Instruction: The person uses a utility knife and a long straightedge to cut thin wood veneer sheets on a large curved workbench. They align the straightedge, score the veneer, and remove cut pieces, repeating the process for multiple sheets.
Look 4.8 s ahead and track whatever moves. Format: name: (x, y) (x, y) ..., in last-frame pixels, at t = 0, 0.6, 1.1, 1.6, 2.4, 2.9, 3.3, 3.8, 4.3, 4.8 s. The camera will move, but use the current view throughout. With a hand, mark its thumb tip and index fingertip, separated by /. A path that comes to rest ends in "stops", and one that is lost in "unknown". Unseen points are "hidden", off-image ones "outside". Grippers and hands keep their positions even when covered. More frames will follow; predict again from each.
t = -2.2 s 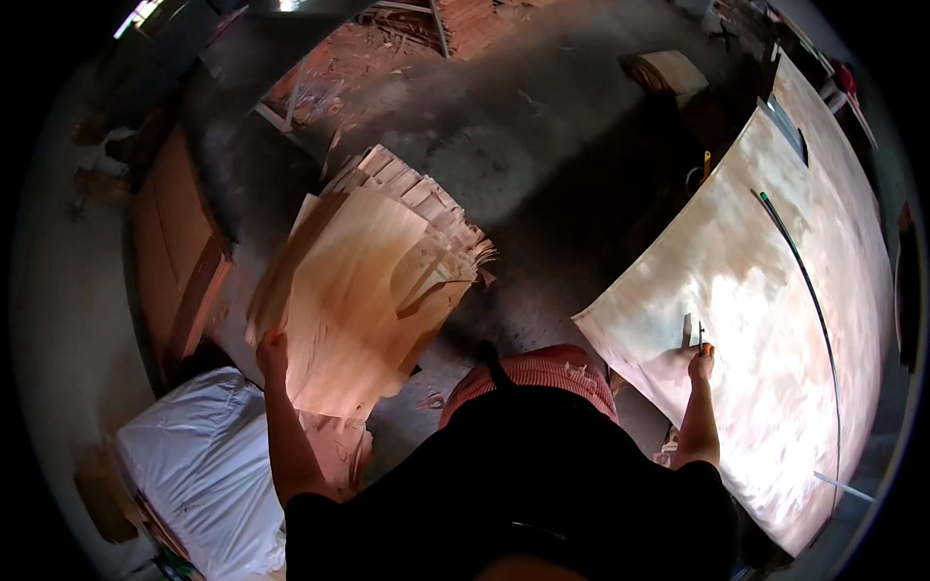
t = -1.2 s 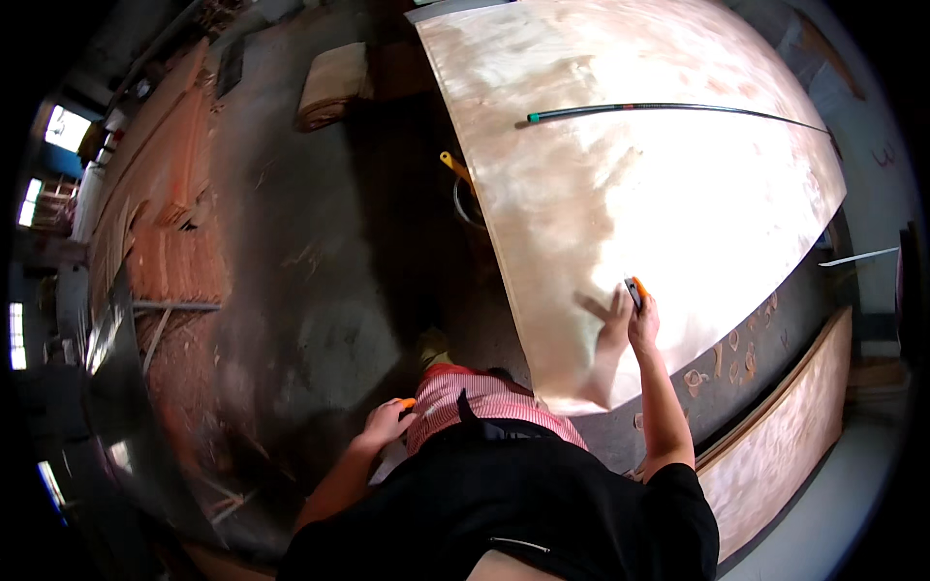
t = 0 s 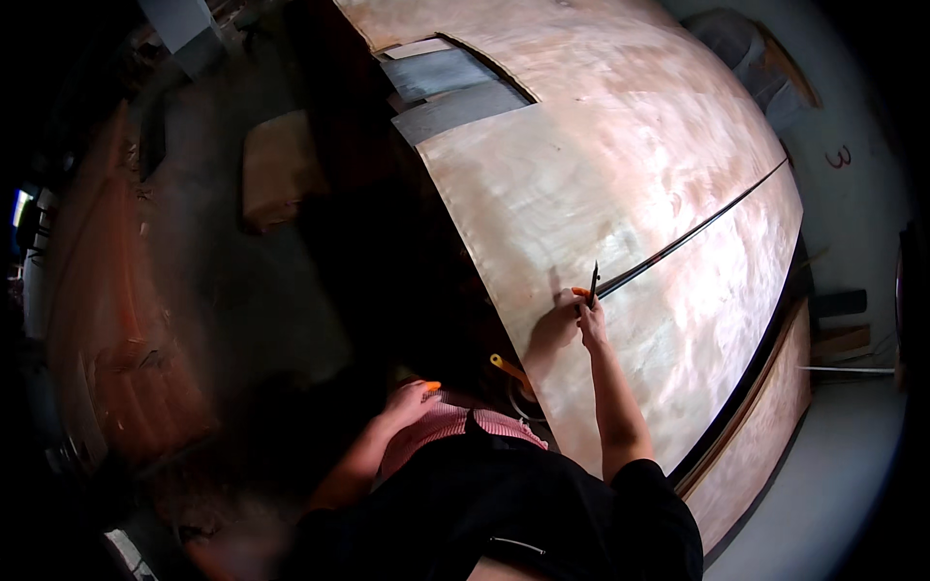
utility knife: (593, 285) (413, 198) (621, 316) (608, 456) (649, 466) (683, 538) (706, 554) (725, 566) (711, 580) (711, 580)
long black rod with green end: (695, 229) (695, 229) (656, 230) (501, 361) (609, 496) (657, 560) (671, 578) (706, 577) outside outside
large veneer sheet: (647, 254) (628, 229) (653, 266) (660, 316) (693, 338) (702, 395) (734, 441) (757, 460) (741, 482) (742, 494)
left hand: (440, 397)/(437, 385) (400, 313)/(397, 288) (427, 362)/(423, 350) (491, 384)/(484, 385) (556, 472)/(559, 459) (589, 460)/(577, 472) (646, 483)/(634, 489) (675, 478)/(658, 483) (680, 506)/(681, 503) (691, 521)/(691, 518)
right hand: (579, 302)/(575, 289) (432, 196)/(419, 179) (607, 307)/(607, 298) (607, 446)/(605, 439) (636, 465)/(630, 465) (680, 533)/(677, 532) (691, 560)/(687, 560) (719, 563)/(719, 559) (707, 578)/(705, 578) (707, 579)/(705, 580)

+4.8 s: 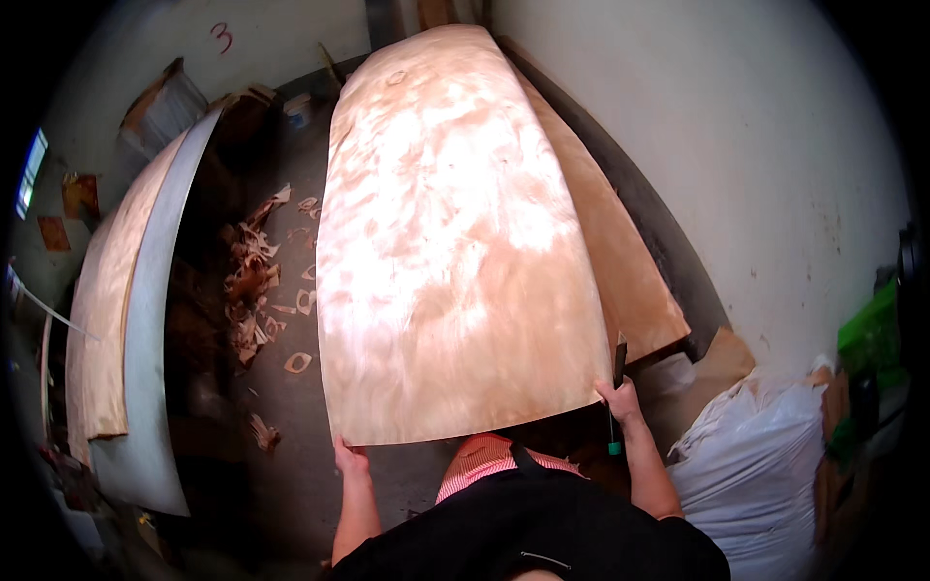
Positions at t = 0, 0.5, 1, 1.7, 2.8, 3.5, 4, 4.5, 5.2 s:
utility knife: (619, 362) (628, 361) (616, 337) (637, 327) (612, 347) (604, 362) hidden hidden hidden
long black rod with green end: (613, 433) (625, 428) (618, 391) (647, 367) (620, 387) (608, 399) (640, 397) (708, 393) (567, 251)
large veneer sheet: (453, 240) (461, 230) (460, 233) (463, 281) (451, 297) (488, 326) (501, 312) (535, 256) (485, 224)
left hand: (337, 431)/(341, 427) (363, 430)/(365, 429) (390, 412)/(394, 412) (401, 427)/(410, 417) (395, 434)/(398, 439) (450, 429)/(459, 435) (449, 418)/(452, 423) (553, 387)/(538, 374) (457, 418)/(441, 404)
right hand: (597, 382)/(599, 385) (608, 377)/(610, 374) (602, 350)/(606, 348) (629, 337)/(640, 328) (603, 360)/(618, 350) (595, 373)/(610, 363) (635, 410)/(643, 415) (717, 443)/(723, 446) (613, 467)/(619, 466)

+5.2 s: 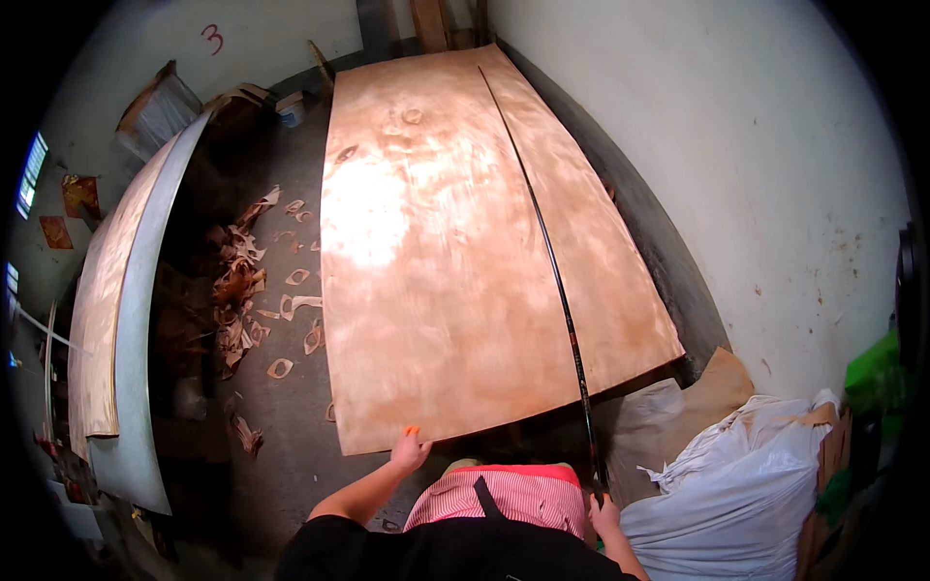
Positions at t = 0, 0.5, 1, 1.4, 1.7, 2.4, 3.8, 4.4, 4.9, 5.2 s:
utility knife: hidden hidden hidden hidden hidden hidden (234, 403) (174, 363) (154, 375) (143, 377)
long black rod with green end: (555, 269) (497, 328) (446, 378) (411, 416) (400, 429) (315, 449) (164, 342) (123, 309) (119, 306) (115, 308)
large veneer sheet: (465, 240) (283, 211) stops
large veneer sheet with knot hole: (109, 290) (109, 290) (109, 290) (109, 290) (109, 290) (109, 290) (109, 290) (109, 290) (115, 347) (115, 346)
left hand: (430, 444)/(415, 428) (363, 537)/(350, 527) (366, 509)/(361, 500) (439, 438)/(453, 444) (464, 513)/(475, 522) (375, 468)/(389, 473) (209, 478)/(215, 474) (146, 445)/(151, 444) (124, 423)/(116, 426) (108, 422)/(111, 431)
right hand: (591, 499)/(598, 498) (531, 546)/(535, 543) outside outside outside outside (234, 413)/(239, 416) (175, 372)/(183, 384) (154, 384)/(163, 395) (143, 385)/(151, 396)

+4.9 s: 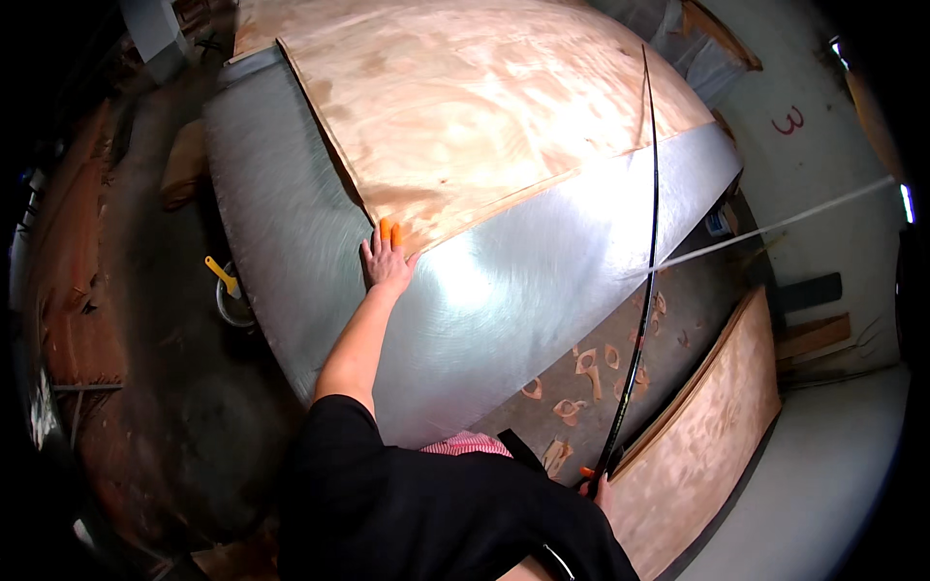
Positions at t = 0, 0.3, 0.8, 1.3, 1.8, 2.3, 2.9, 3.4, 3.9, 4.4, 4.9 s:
utility knife: (615, 462) (615, 456) (622, 446) (621, 447) (615, 442) (639, 390) (547, 374) (617, 401) (650, 385) (699, 356) (728, 281)
long black rod with green end: (652, 261) (648, 250) (649, 248) (649, 250) (658, 251) (660, 269) (549, 172) (474, 104) stops
large veneer sheet with knot hole: (487, 116) (473, 106) (471, 109) (482, 121) (478, 152) (489, 192) (526, 153) (526, 153) (526, 153) (580, 118) (610, 124)
left hand: (415, 251)/(394, 222) (388, 192)/(363, 188) (383, 183)/(373, 186) (400, 205)/(372, 187) (453, 292)/(456, 300) (477, 419)/(478, 428) (415, 305)/(402, 290) (605, 383)/(604, 370) (662, 298)/(657, 289) (679, 186)/(672, 169) (686, 238)/(679, 213)
right hand: (608, 472)/(589, 475) (608, 464)/(591, 471) (612, 456)/(597, 460) (609, 458)/(595, 459) (615, 456)/(603, 457) (630, 392)/(616, 393) (550, 388)/(545, 381) (617, 409)/(613, 407) (650, 389)/(646, 390) (698, 359)/(695, 359) (728, 287)/(725, 285)

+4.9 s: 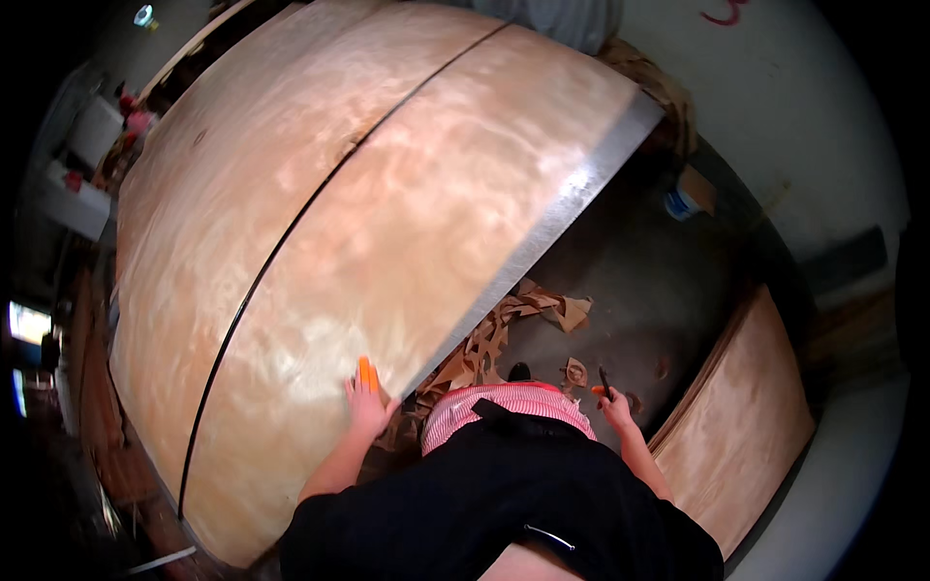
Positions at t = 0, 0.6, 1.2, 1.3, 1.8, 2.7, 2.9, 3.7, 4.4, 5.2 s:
utility knife: (604, 383) (491, 299) (421, 283) (446, 299) (471, 315) (490, 298) (460, 315) (471, 392) (404, 475) (352, 533)
long black rod with green end: (286, 235) (286, 235) (286, 235) (286, 235) (429, 325) (240, 196) stops
large veneer sheet with knot hole: (320, 232) (349, 266) (343, 287) (351, 287) (339, 279) (318, 304) (313, 308) (227, 413) stops
left hand: (398, 400)/(370, 368) (321, 394)/(292, 390) (341, 405)/(307, 396) (359, 422)/(327, 412) (311, 440)/(326, 440) (290, 428)/(269, 439) (302, 431)/(278, 442) (393, 474)/(391, 470) (423, 558)/(428, 550) outside
right hand: (600, 398)/(595, 394) (509, 299)/(495, 291) (448, 278)/(431, 264) (470, 293)/(449, 275) (494, 318)/(479, 297) (497, 307)/(483, 290) (477, 314)/(463, 299) (482, 392)/(465, 385) (497, 433)/(493, 430) (351, 536)/(351, 530)

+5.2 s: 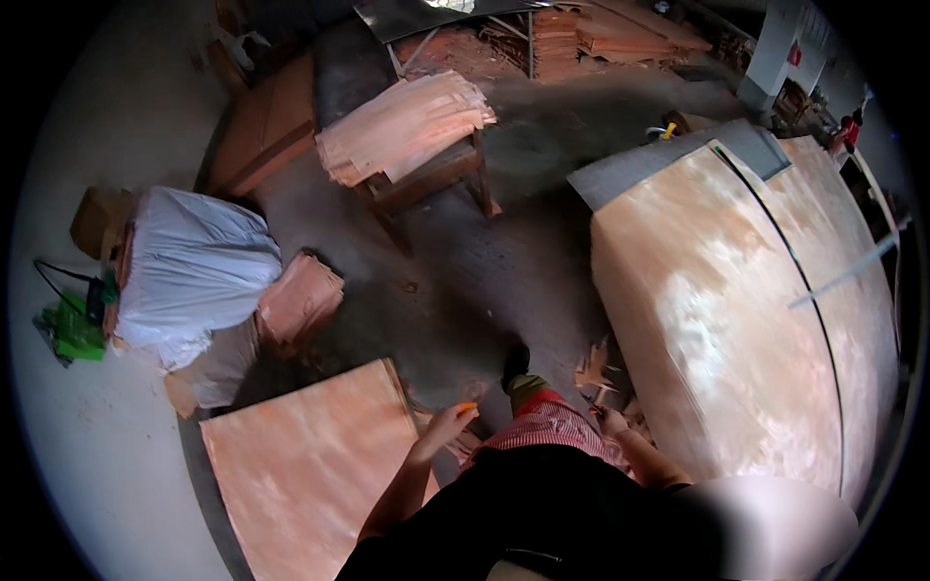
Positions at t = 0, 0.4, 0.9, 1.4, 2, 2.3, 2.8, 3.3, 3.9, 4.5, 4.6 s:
utility knife: (597, 415) (584, 325) hidden hidden (527, 394) (513, 459) (496, 494) (538, 552) outside outside outside
small veneer offcut: (407, 134) (407, 134) (407, 134) (412, 131) (532, 147) (556, 217) (683, 365) (803, 425) (823, 520) (772, 550) (774, 548)
left hand: (474, 411)/(473, 404) (451, 307)/(447, 304) (437, 171)/(427, 157) (415, 138)/(414, 129) (475, 151)/(483, 148) (544, 215)/(553, 221) (715, 362)/(712, 378) (854, 402)/(850, 410) (822, 531)/(821, 530) (753, 564)/(757, 555) (755, 566)/(762, 552)
right hand: (596, 415)/(598, 413) (582, 338)/(579, 336) (589, 345)/(586, 346) (535, 299)/(533, 298) (520, 400)/(521, 400) (497, 462)/(502, 460) (486, 492)/(489, 492) (532, 549)/(538, 547) outside outside outside

